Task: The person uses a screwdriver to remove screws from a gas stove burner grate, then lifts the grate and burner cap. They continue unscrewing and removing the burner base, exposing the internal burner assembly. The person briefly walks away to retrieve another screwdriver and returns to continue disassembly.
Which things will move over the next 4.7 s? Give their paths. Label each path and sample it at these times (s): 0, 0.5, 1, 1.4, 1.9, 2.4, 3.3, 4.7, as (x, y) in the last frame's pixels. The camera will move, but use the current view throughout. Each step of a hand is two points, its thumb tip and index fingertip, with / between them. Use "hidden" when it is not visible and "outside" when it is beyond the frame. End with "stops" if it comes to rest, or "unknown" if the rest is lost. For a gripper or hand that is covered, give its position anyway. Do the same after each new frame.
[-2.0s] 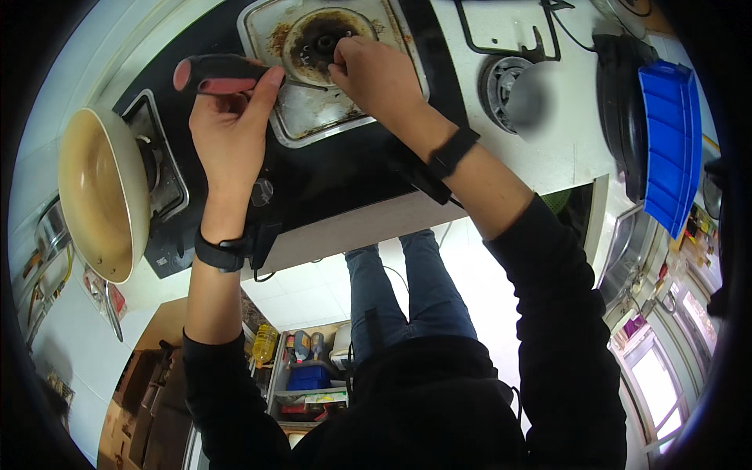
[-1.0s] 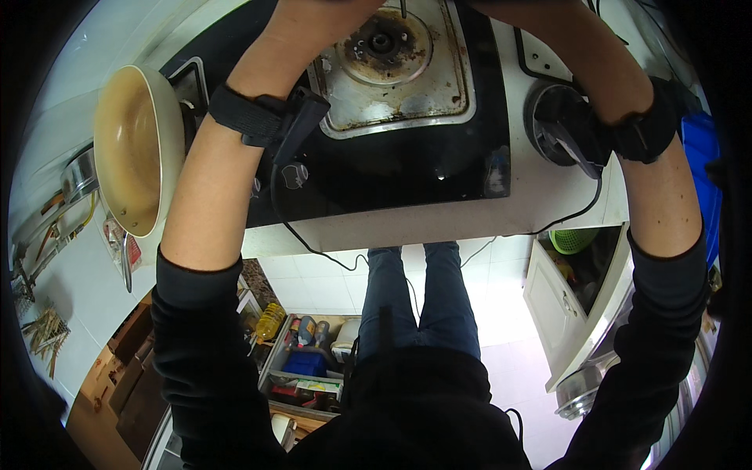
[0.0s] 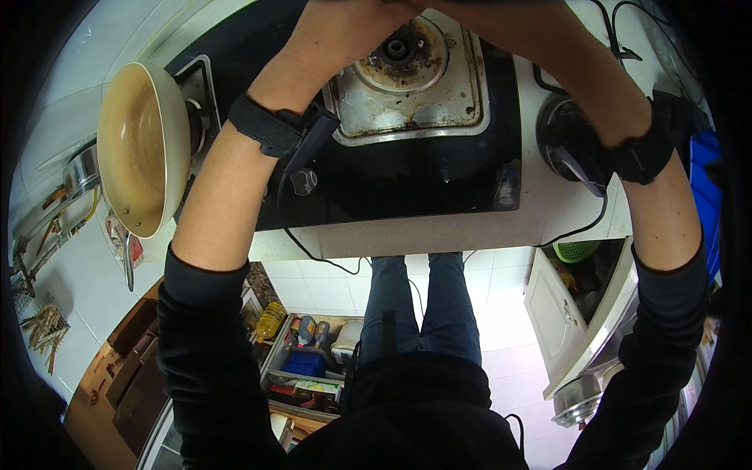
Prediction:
large black and red screwdriver: (435, 8) (440, 4) (428, 2) outside (418, 1) hidden hidden hidden
left hand: outside (447, 12)/outside (347, 8)/outside (367, 23)/(368, 10) (428, 14)/outside (421, 29)/outside (422, 11)/outside (422, 15)/outside
right hand: outside outside/(497, 0) (439, 6)/outside outside (401, 9)/outside outside outside outside

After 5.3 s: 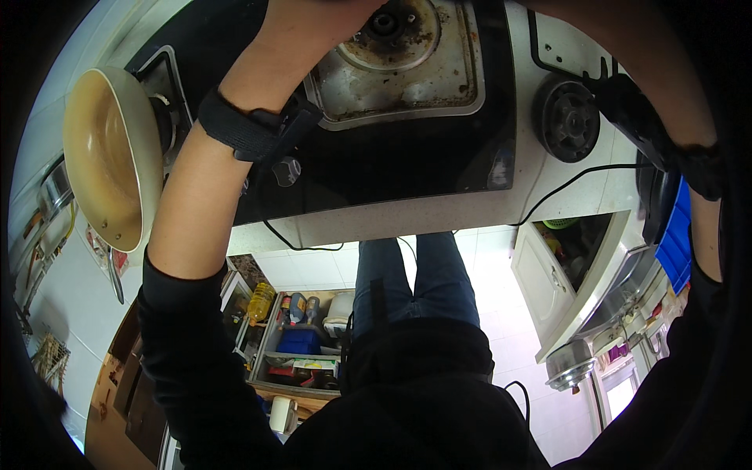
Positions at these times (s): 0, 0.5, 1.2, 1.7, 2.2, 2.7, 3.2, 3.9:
large black and red screwdriver: hidden hidden hidden hidden hidden (246, 9) (231, 80) (294, 108)
left hand: outside outside outside outside outside outside (260, 49)/(265, 62) (308, 101)/(306, 122)
right hand: outside outside outside outside outside outside (571, 33)/(567, 19) (462, 97)/(471, 95)

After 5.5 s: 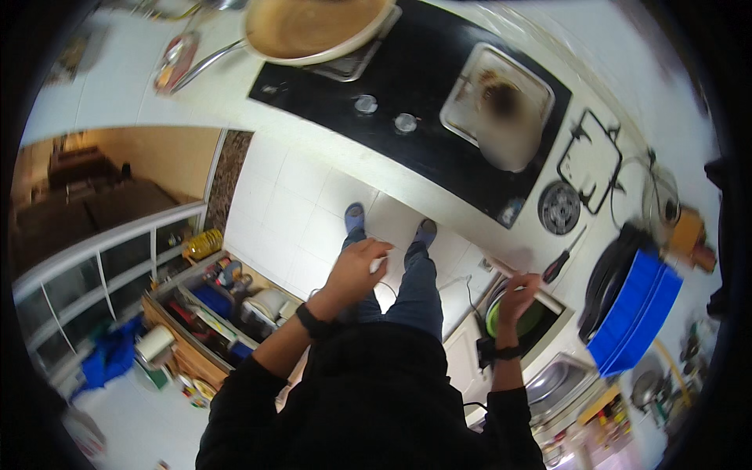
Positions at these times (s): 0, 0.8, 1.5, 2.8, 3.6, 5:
left hand: (386, 260)/(390, 247) (190, 278)/(189, 271) (115, 211)/(116, 210) (74, 152)/(75, 151) (69, 128)/(70, 128) (65, 104)/(64, 106)
right hand: (515, 272)/(519, 284) (200, 234)/(211, 230) (111, 180)/(114, 176) (83, 125)/(85, 123) (77, 97)/(78, 97) (71, 85)/(72, 83)

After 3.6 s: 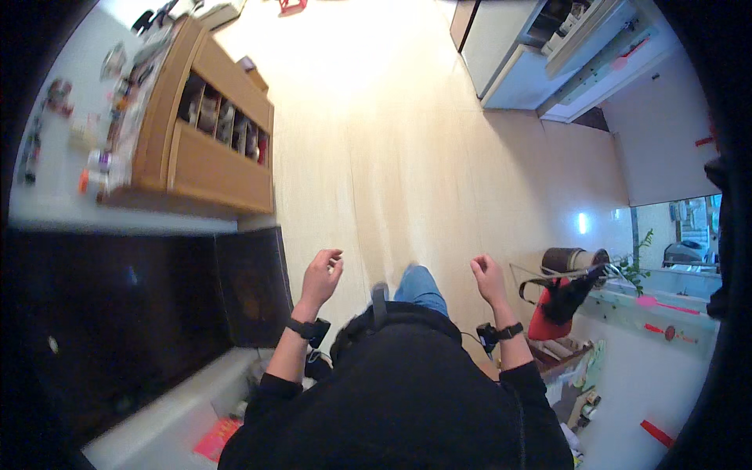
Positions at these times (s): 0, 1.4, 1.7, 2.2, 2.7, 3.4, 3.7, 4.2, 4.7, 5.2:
left hand: (341, 262)/(339, 254) outside outside outside outside outside outside outside outside outside
right hand: (472, 262)/(474, 264) outside outside outside outside outside outside outside stops

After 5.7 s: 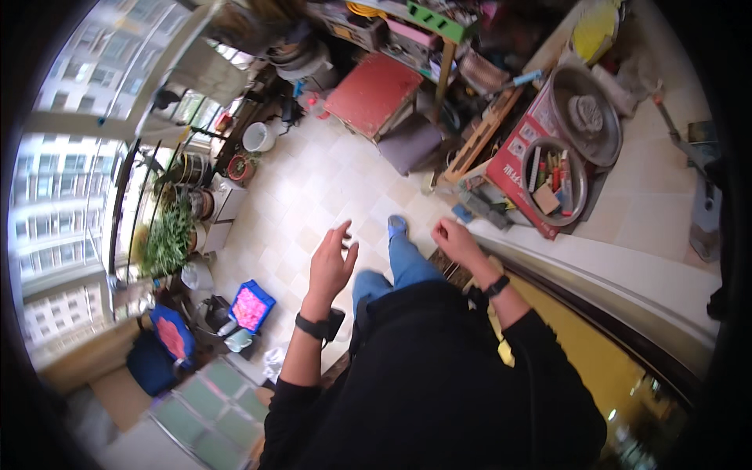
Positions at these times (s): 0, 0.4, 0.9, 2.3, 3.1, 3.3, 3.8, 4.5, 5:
amber-handled screwdriver with green collar: hidden hidden hidden (550, 93) (440, 97) (439, 103) (431, 109) (442, 88) (390, 110)
small red-handled screwdriver: hidden hidden hidden hidden hidden hidden hidden (555, 94) (410, 139)
left hand: (355, 235)/(348, 213) (357, 152)/(364, 136) (409, 109)/(420, 103) (409, 122)/(418, 121) (432, 100)/(430, 107) (430, 105)/(427, 113) (420, 111)/(416, 118) (433, 91)/(430, 99) (379, 111)/(371, 114)
right hand: (432, 232)/(437, 233) (407, 155)/(412, 159) (438, 131)/(441, 133) (564, 92)/(552, 89) (515, 103)/(515, 105) (576, 115)/(575, 118) (584, 111)/(580, 120) (567, 99)/(559, 95) (417, 140)/(408, 139)

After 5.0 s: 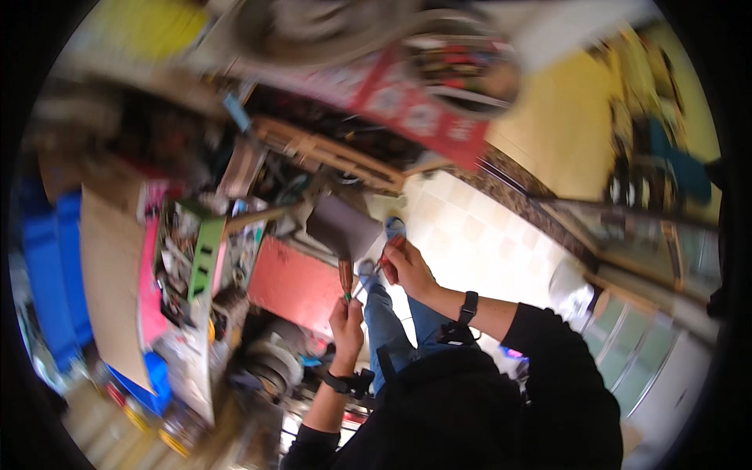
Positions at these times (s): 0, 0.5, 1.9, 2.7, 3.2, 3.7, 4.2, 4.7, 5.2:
amber-handled screwdriver with green collar: (347, 286) (500, 228) outside hidden hidden hidden hidden hidden hidden
small red-handled screwdriver: (385, 256) (539, 242) (596, 6) outside hidden hidden hidden hidden hidden
left hand: (354, 299)/(359, 307) (497, 246)/(487, 249) outside unknown
right hand: (385, 247)/(385, 258) (551, 235)/(543, 243) (594, 3)/(595, 8) outside unknown

